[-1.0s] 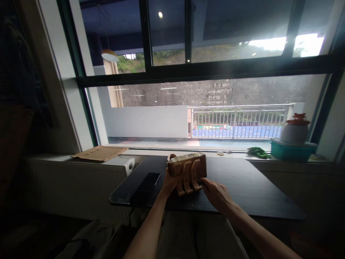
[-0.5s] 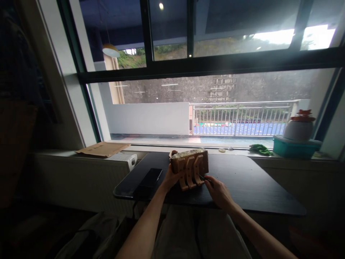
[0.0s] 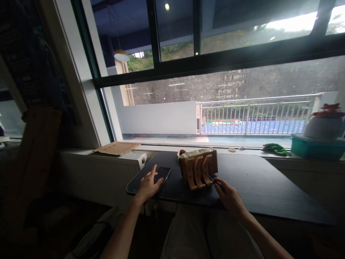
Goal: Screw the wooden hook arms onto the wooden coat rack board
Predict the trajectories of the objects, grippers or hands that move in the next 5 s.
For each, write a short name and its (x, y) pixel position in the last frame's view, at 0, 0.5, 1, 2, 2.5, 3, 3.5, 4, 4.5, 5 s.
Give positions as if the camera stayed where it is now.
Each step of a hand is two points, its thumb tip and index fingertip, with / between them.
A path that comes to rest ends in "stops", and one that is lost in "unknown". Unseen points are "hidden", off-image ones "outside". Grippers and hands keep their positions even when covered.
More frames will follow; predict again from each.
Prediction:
small black-handled screwdriver: (215, 181) (215, 182) (214, 179) (211, 174) (215, 176) (213, 177) (215, 176) (217, 179) (228, 177) (219, 175)
left hand: (162, 179)/(157, 166) (157, 176)/(149, 165) (196, 170)/(178, 157) (194, 172)/(187, 162) (195, 172)/(187, 160) (195, 172)/(187, 160) (194, 172)/(187, 161) (195, 172)/(187, 162) (191, 166)/(187, 162) (192, 167)/(187, 163)
right hand: (216, 184)/(214, 179) (216, 184)/(214, 180) (221, 184)/(215, 177) (217, 180)/(210, 176) (214, 176)/(212, 176) (216, 182)/(210, 179) (220, 182)/(212, 172) (218, 178)/(216, 180) (227, 176)/(224, 175) (218, 177)/(216, 173)

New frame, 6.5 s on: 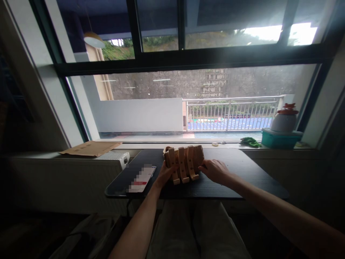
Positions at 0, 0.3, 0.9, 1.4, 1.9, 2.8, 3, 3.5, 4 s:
small black-handled screwdriver: (202, 167) (197, 166) (197, 165) (200, 166) (194, 167) (200, 168) (200, 168) (200, 170) (196, 170)
right hand: (200, 166)/(204, 169) (202, 168)/(198, 170) (197, 166)/(198, 165) (200, 165)/(203, 170) (198, 169)/(196, 173) (200, 168)/(201, 170) (200, 168)/(202, 171) (200, 171)/(199, 172) (201, 173)/(197, 176)

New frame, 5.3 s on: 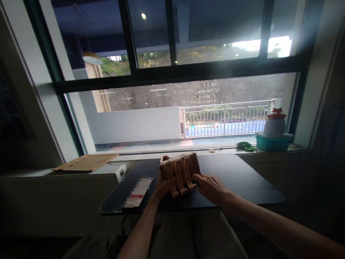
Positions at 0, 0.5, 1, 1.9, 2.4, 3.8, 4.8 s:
wooden coat rack board with three hooks: (180, 173) (180, 172) (180, 173) (181, 173) (180, 173) (179, 171) (189, 177)
small black-handled screwdriver: (196, 181) (199, 180) (195, 181) (199, 180) (194, 178) (193, 176) (192, 166)
left hand: (176, 177)/(169, 169) (176, 177)/(169, 170) (176, 177)/(169, 169) (176, 177)/(170, 170) (176, 178)/(170, 169) (174, 173)/(170, 169) (179, 171)/(181, 175)
right hand: (199, 185)/(195, 180) (199, 177)/(199, 180) (199, 182)/(196, 184) (198, 181)/(200, 186) (198, 181)/(195, 183) (199, 178)/(194, 179) (190, 163)/(192, 164)

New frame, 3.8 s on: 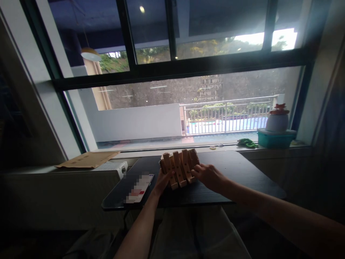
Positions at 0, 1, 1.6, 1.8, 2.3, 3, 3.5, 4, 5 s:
wooden coat rack board with three hooks: (180, 168) (190, 174) (187, 176) (188, 178) (185, 182) (181, 188) stops
small black-handled screwdriver: (194, 173) (193, 164) (189, 161) (192, 160) (190, 160) (189, 163) (187, 165) stops
left hand: (175, 171)/(170, 167) (179, 168)/(182, 172) (186, 173)/(186, 170) (185, 173)/(187, 172) unknown
right hand: (200, 175)/(195, 176) (190, 161)/(193, 161) (186, 157)/(189, 158) (188, 157)/(192, 158) (190, 158)/(190, 160) (190, 160)/(189, 161) (185, 161)/(186, 162) (183, 161)/(185, 162) (186, 163)/(188, 164)

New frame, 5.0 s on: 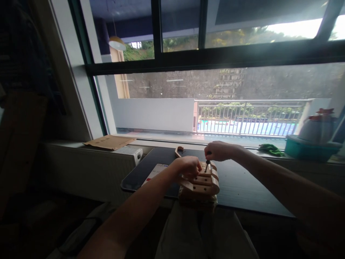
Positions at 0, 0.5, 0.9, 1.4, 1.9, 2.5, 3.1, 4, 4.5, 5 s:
wooden coat rack board with three hooks: (200, 185) (200, 185) (199, 187) (199, 186) (197, 182) (205, 179) (214, 184) (213, 187) (213, 187) (213, 180)
small black-handled screwdriver: (208, 163) (208, 162) (206, 163) (207, 161) (229, 155) (224, 159) (258, 182) (233, 182) (233, 185) (245, 175)
left hand: (195, 178)/(199, 178) (195, 178)/(199, 178) (195, 178)/(199, 177) (195, 178)/(199, 177) (198, 168)/(200, 163) (191, 174)/(183, 177) (203, 181)/(196, 173) (200, 175)/(195, 167) (200, 177)/(198, 165) (201, 173)/(198, 161)
right hand: (207, 160)/(207, 160) (206, 157)/(207, 158) (205, 159)/(205, 158) (207, 161)/(206, 159) (232, 158)/(227, 161) (227, 165)/(222, 163) (251, 187)/(247, 185) (227, 186)/(226, 177) (224, 185)/(223, 179) (235, 174)/(236, 164)

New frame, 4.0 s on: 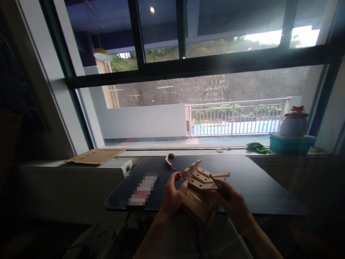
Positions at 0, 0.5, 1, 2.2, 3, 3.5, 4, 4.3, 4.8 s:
wooden coat rack board with three hooks: (201, 194) (201, 194) (202, 186) (199, 183) stops
small black-handled screwdriver: (219, 187) (219, 190) (231, 178) hidden hidden (192, 163) (192, 164) (189, 163) (192, 163)
left hand: (187, 183)/(183, 175) (188, 185)/(187, 172) (190, 180)/(187, 168) (188, 178)/(188, 171) stops
right hand: (213, 192)/(213, 182) (210, 191)/(210, 184) (222, 178)/(223, 167) (196, 168)/(197, 170) unknown

